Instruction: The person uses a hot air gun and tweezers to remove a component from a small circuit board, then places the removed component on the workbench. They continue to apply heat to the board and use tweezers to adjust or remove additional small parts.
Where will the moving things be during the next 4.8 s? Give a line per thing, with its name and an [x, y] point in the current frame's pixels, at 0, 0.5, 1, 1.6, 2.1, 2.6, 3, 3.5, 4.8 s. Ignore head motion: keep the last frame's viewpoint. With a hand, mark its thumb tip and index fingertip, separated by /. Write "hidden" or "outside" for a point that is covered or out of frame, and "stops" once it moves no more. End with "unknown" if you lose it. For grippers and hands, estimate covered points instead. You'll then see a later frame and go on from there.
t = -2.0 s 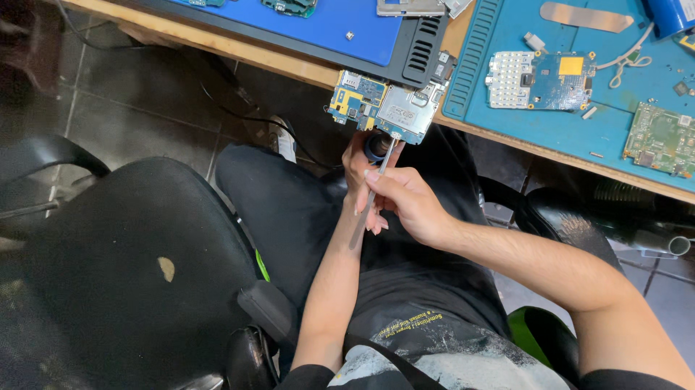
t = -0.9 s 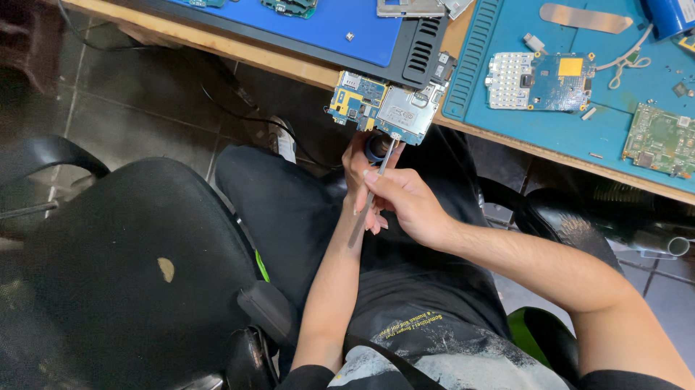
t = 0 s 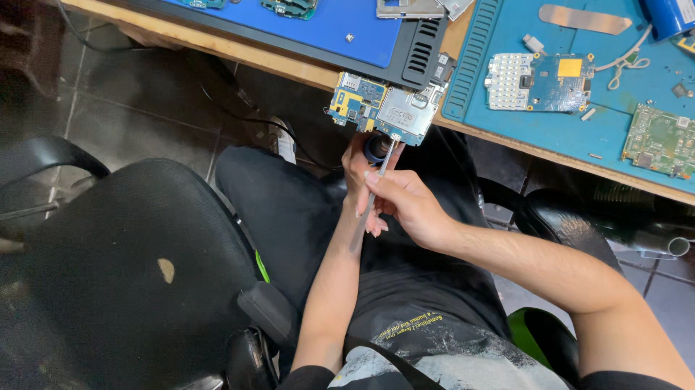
blue-handled hot air gun: [377, 147] [377, 147] [377, 147] [377, 143] [375, 142] [375, 142] [374, 142] [372, 146] [329, 143]
metal tweezers: [372, 196] [372, 197] [372, 201] [409, 192] [428, 63] [422, 51] [442, 54] [483, 172] [361, 188]
tiny silver connector: [395, 138] [395, 137] [396, 140] [405, 119] [382, 32] [371, 27] stops
left hand: [402, 142]/[376, 133] [402, 143]/[376, 134] [398, 142]/[373, 135] [397, 140]/[370, 135] [394, 139]/[368, 132] [394, 139]/[369, 133] [394, 140]/[369, 133] [391, 144]/[368, 137] [348, 128]/[328, 129]
right hand: [369, 175]/[362, 210] [368, 176]/[360, 211] [367, 183]/[362, 222] [399, 174]/[405, 225] [419, 47]/[430, 109] [405, 36]/[420, 90] [428, 42]/[429, 97] [475, 179]/[459, 188] [352, 182]/[351, 213]

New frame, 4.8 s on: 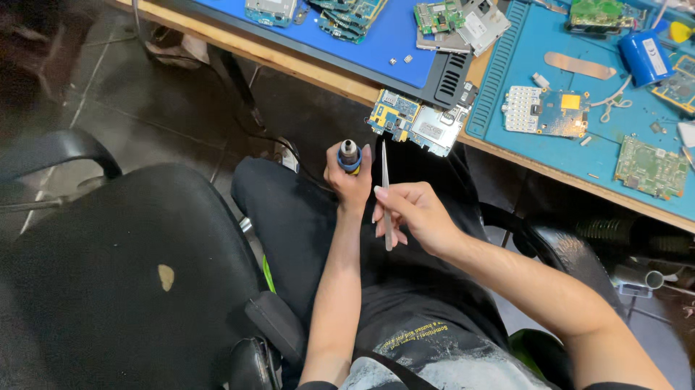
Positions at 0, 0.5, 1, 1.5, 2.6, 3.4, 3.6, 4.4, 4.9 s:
metal tweezers: [386, 195] [379, 171] [380, 188] [388, 229] [556, 115] [419, 26] [381, 6] [589, 23] [552, 91]
blue and yellow circuit board: [393, 115] [393, 115] [391, 121] [385, 149] [578, 16] outside outside outside outside
right hand: [378, 189]/[374, 218] [373, 159]/[365, 184] [372, 174]/[367, 203] [376, 221]/[381, 252] [544, 99]/[537, 142] [403, 13]/[406, 58] outside/[370, 25] [553, 62]/[549, 67] [515, 144]/[543, 101]

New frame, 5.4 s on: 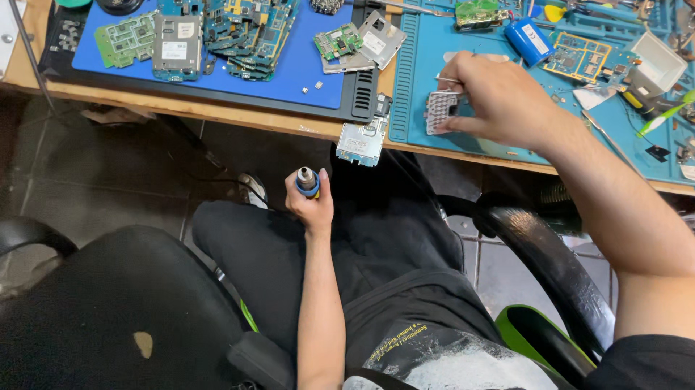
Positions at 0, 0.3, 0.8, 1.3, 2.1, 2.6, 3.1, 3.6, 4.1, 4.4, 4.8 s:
blue-handled hot air gun: [307, 182] [308, 184] [309, 183] [308, 183] [277, 209] [266, 257] [265, 275] [277, 288] [286, 286] [294, 284] [299, 284]
metal tweezers: [456, 83] [488, 84] [582, 76] [551, 139] [488, 152] [396, 158] [375, 202] [390, 247] [384, 242] [392, 221] [394, 214]
phone board with stained metal shield and white keypad: [456, 114] [458, 115] [459, 109] [441, 163] [413, 204] [306, 228] [300, 238] [301, 247] [303, 248] [311, 247] [319, 246]
left hand: [320, 171]/[304, 174] [321, 172]/[305, 175] [321, 172]/[306, 175] [321, 172]/[306, 175] [295, 180]/[288, 193] [310, 243]/[299, 220] [309, 243]/[298, 248] [321, 250]/[305, 254] [327, 248]/[317, 250] [332, 246]/[318, 252] [335, 247]/[321, 251]
right hand: [435, 136]/[451, 91] [462, 111]/[482, 86] [504, 85]/[573, 75] [481, 150]/[537, 144] [432, 184]/[480, 167] [348, 194]/[390, 168] [350, 202]/[379, 195] [343, 212]/[345, 211] [342, 214]/[341, 212] [343, 208]/[349, 207] [348, 207]/[354, 210]

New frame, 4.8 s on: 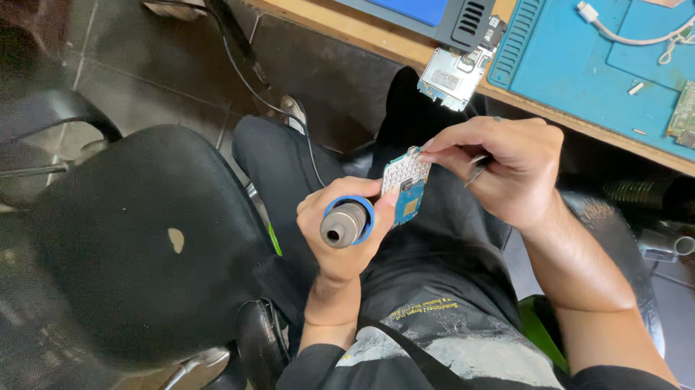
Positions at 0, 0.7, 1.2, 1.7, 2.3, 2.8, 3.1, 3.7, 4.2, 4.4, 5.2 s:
blue-handled hot air gun: [347, 222] [348, 221] [345, 222] [316, 191] [305, 148] [303, 125] [302, 124] [305, 123] [311, 121] [323, 121] [375, 115]
metal tweezers: [478, 169] [486, 168] [518, 210] [551, 253] [491, 240] [442, 180] [434, 160] [431, 133] [431, 130] [426, 130] [422, 176]
phone board with stained metal shield and white keypad: [405, 186] [407, 187] [428, 198] [478, 172] [416, 181] [378, 118] [377, 93] [391, 62] stops
left hand: [395, 191]/[379, 193] [397, 192]/[380, 195] [405, 205]/[396, 195] [366, 169]/[358, 166] [344, 123]/[331, 129] [331, 101]/[325, 110] [334, 101]/[326, 108] [338, 101]/[328, 107] [344, 101]/[333, 107] [358, 103]/[346, 110] [403, 108]/[383, 110]
right hand: [422, 149]/[429, 154] [432, 155]/[434, 159] [447, 201]/[456, 192] [513, 214]/[499, 222] [444, 231]/[436, 230] [399, 169]/[395, 167] [394, 143]/[390, 142] [398, 94]/[399, 96] [397, 85]/[401, 98] [393, 86]/[396, 94] [411, 169]/[421, 168]

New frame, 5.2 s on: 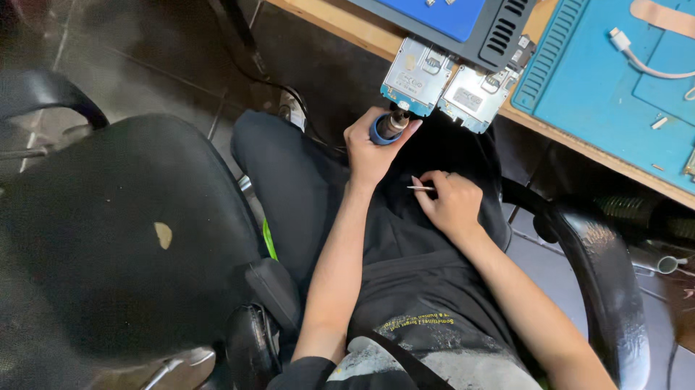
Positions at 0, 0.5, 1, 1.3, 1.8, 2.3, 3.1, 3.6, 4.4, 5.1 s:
metal tweezers: [428, 188] [454, 182] [538, 144] [535, 142] [533, 144] [537, 142] [534, 144] [534, 145] [530, 155] [564, 219]
phone board with metal shield and white keypad: [479, 94] [479, 94] [479, 94] [479, 94] [479, 94] [479, 94] [479, 94] [479, 94] [469, 104] [488, 175]
right hand: [417, 181]/[427, 181] [431, 173]/[436, 174] [488, 109]/[497, 97] [495, 104]/[490, 100] [493, 106]/[490, 102] [495, 108]/[491, 102] [498, 107]/[492, 100] [497, 106]/[491, 101] [494, 119]/[489, 107] [522, 200]/[516, 178]

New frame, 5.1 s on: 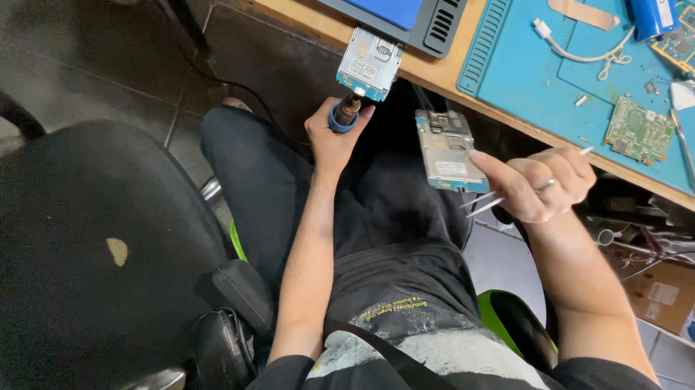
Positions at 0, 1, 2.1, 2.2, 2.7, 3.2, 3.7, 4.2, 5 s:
metal tweezers: [521, 184] hidden hidden hidden [622, 161] [592, 140] outside outside [409, 195]
phone board with metal shield and white keypad: [451, 152] [464, 183] [464, 199] [464, 198] [577, 84] [542, 75] outside outside hidden
right hand: [484, 171]/[476, 152] [483, 171]/[490, 181] [488, 182]/[492, 192] [488, 183]/[492, 192] [593, 102]/[596, 111] [550, 87]/[546, 87] outside outside [406, 204]/[400, 193]

